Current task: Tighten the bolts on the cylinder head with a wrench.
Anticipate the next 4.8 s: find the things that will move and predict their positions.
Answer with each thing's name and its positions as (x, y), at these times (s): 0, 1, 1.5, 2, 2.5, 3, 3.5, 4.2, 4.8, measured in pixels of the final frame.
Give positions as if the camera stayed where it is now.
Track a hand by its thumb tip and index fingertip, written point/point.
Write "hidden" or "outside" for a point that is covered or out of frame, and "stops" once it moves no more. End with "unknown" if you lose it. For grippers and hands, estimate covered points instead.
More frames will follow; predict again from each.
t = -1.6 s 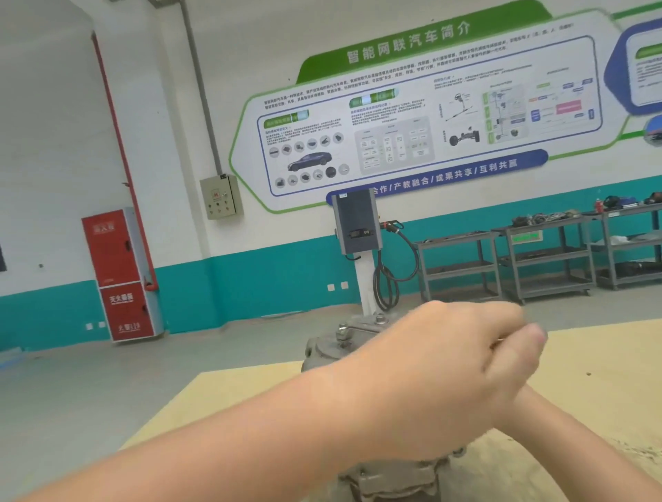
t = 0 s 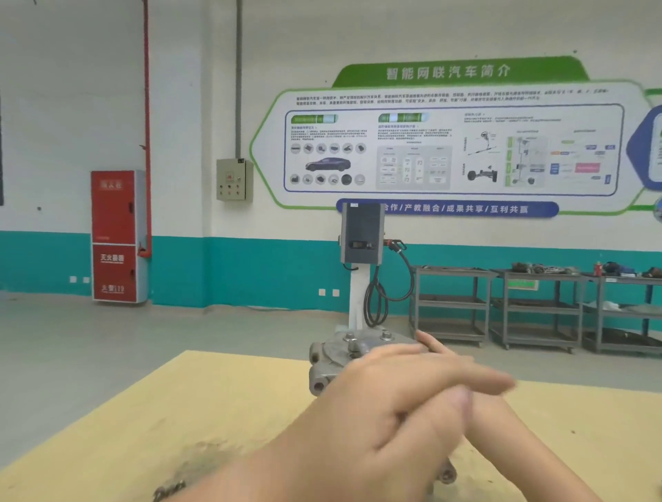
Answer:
silver offset ring wrench: hidden (455, 344) (416, 419) (481, 410) (475, 341) (431, 403) (488, 335) (480, 380) (495, 327)
grey metal compressor housing: (372, 398) (380, 424) (356, 427) (355, 442) (374, 428) (371, 430) (378, 430) stops
hex bolt with washer: (351, 340) (358, 349) (359, 361) (370, 373) (395, 353) (384, 354) (390, 354) stops
left hand: (464, 383)/(524, 366) (353, 391)/(322, 338) (377, 413)/(306, 356) (405, 475)/(287, 386) (415, 453)/(323, 380) (409, 470)/(320, 379) (408, 474)/(324, 386) (401, 476)/(318, 385) (402, 460)/(297, 389)
right hand: (415, 377)/(404, 326) (489, 315)/(477, 336) (324, 391)/(341, 377) (380, 338)/(364, 345) (472, 331)/(469, 313) (392, 370)/(372, 375) (486, 324)/(485, 306) (478, 345)/(455, 361) (504, 318)/(503, 309)

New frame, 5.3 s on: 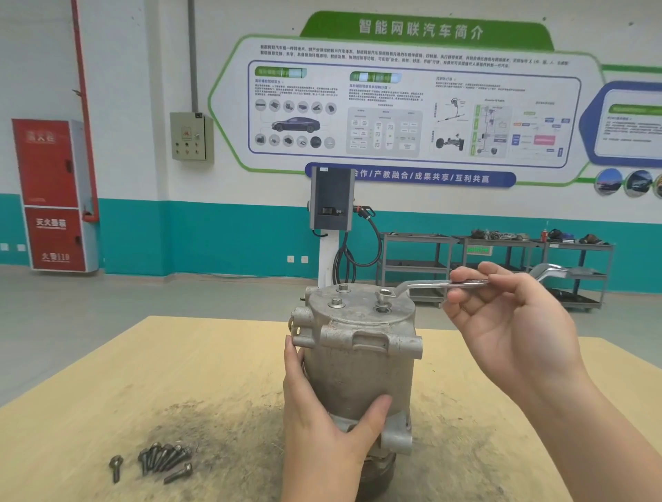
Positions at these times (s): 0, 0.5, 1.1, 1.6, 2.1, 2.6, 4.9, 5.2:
silver offset ring wrench: (468, 284) (488, 315) (502, 261) (471, 281) (482, 318) (312, 294) (296, 317) (390, 257)
grey metal compressor housing: (360, 378) (362, 378) (361, 376) (363, 382) (358, 383) (345, 393) hidden (352, 384)
left hand: (394, 406)/(284, 344) (398, 406)/(288, 341) (392, 406)/(290, 339) (401, 416)/(286, 339) (398, 408)/(283, 339) (384, 411)/(309, 346) unknown
right hand: (479, 275)/(478, 264) (491, 280)/(480, 297) (509, 250)/(494, 247) (484, 274)/(480, 262) (479, 282)/(468, 299) (287, 290)/(285, 291) (281, 316)/(253, 303) (375, 250)/(357, 201)

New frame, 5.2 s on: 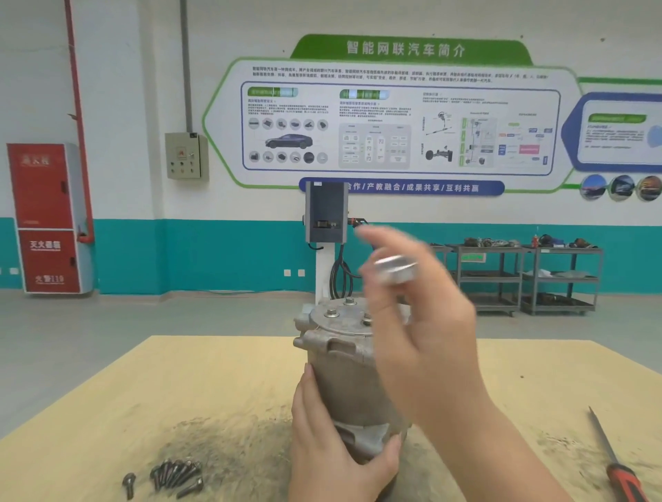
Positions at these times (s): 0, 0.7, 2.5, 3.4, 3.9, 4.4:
silver offset ring wrench: (383, 277) (448, 301) (369, 275) (438, 294) (348, 342) (418, 267)
left hand: (439, 431)/(342, 367) (376, 445)/(302, 356) (343, 460)/(269, 381) (377, 442)/(296, 362) (386, 452)/(316, 358) (354, 422)/(278, 348)
right hand: (369, 271)/(352, 231) (458, 300)/(466, 279) (351, 276)/(338, 262) (450, 293)/(453, 272) (327, 332)/(314, 348) (403, 254)/(396, 240)

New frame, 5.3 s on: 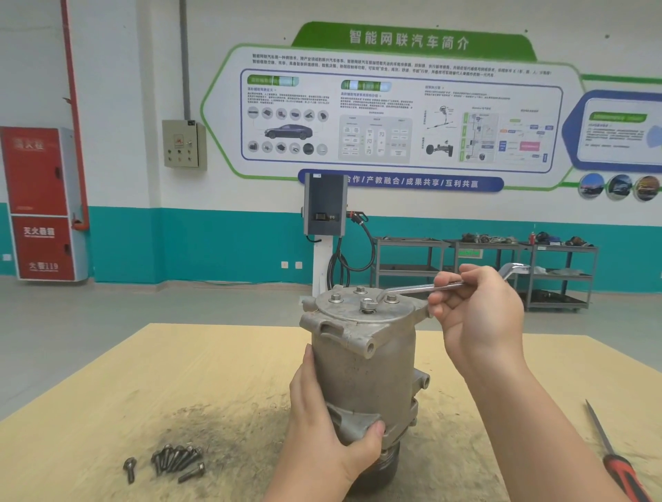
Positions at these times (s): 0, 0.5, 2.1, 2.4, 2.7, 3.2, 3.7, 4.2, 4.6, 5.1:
silver offset ring wrench: (445, 287) (307, 319) (311, 321) (446, 261) (454, 281) (449, 280) (460, 314) (388, 270) (453, 283) (446, 286)
left hand: (384, 430)/(302, 349) (381, 424)/(319, 353) outside/(170, 460) (378, 420)/(299, 345) (381, 434)/(302, 349) (383, 430)/(303, 347) (382, 433)/(310, 344) (382, 431)/(306, 350) stops
right hand: (463, 281)/(462, 265) (301, 319)/(284, 309) (302, 318)/(279, 309) (427, 248)/(430, 235) (463, 280)/(470, 259) (455, 279)/(460, 261) (460, 293)/(460, 283) (363, 269)/(359, 235) (457, 282)/(473, 253) (456, 282)/(461, 257)

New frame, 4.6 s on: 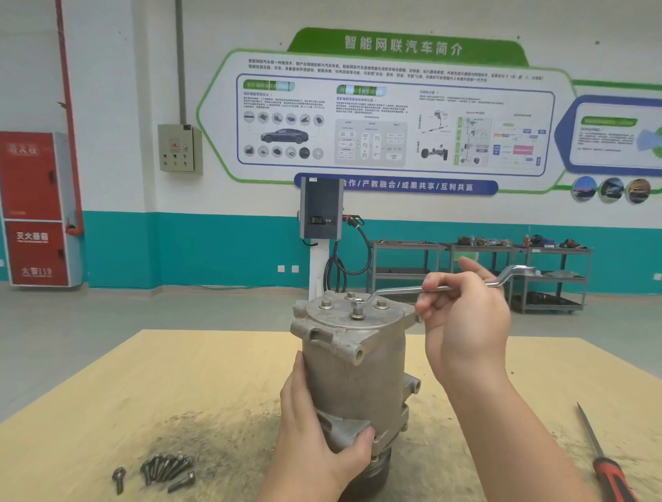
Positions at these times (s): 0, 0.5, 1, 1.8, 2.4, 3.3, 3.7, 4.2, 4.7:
silver offset ring wrench: (441, 289) (435, 291) (430, 302) (431, 298) (300, 332) (439, 290) (432, 292) (335, 335) (457, 279)
grey metal compressor housing: (355, 388) (354, 388) (353, 387) (354, 388) (343, 401) (353, 389) stops
left hand: (373, 438)/(292, 353) (372, 438)/(292, 355) (370, 431)/(288, 355) (371, 438)/(290, 355) (374, 438)/(307, 358) (366, 421)/(267, 359) (378, 432)/(288, 357) (372, 429)/(329, 351) (376, 421)/(278, 371)
right hand: (446, 288)/(460, 260) (445, 287)/(449, 262) (438, 298)/(443, 283) (437, 295)/(440, 286) (301, 327)/(287, 315) (446, 285)/(446, 268) (437, 289)/(436, 272) (323, 331)/(305, 325) (441, 269)/(459, 244)

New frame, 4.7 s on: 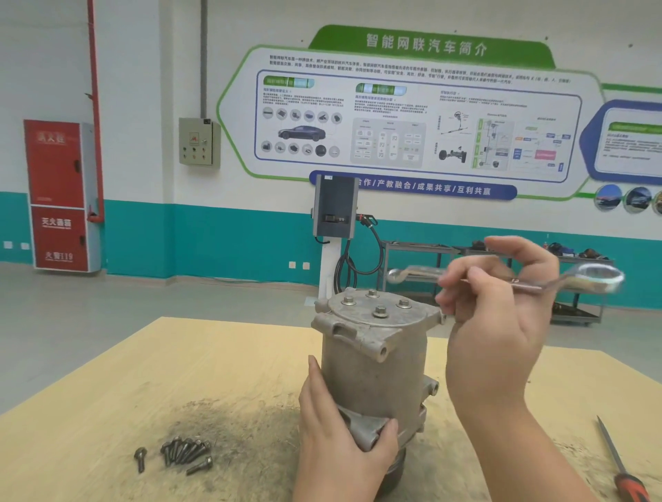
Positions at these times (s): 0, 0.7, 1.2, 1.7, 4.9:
silver offset ring wrench: (491, 281) (479, 324) (368, 294) (451, 285) (474, 285)
left hand: (395, 419)/(301, 363) (402, 427)/(314, 351) unknown
right hand: (474, 270)/(495, 245) (457, 314)/(471, 307) (366, 288)/(352, 284) (448, 271)/(470, 261) (472, 281)/(484, 261)

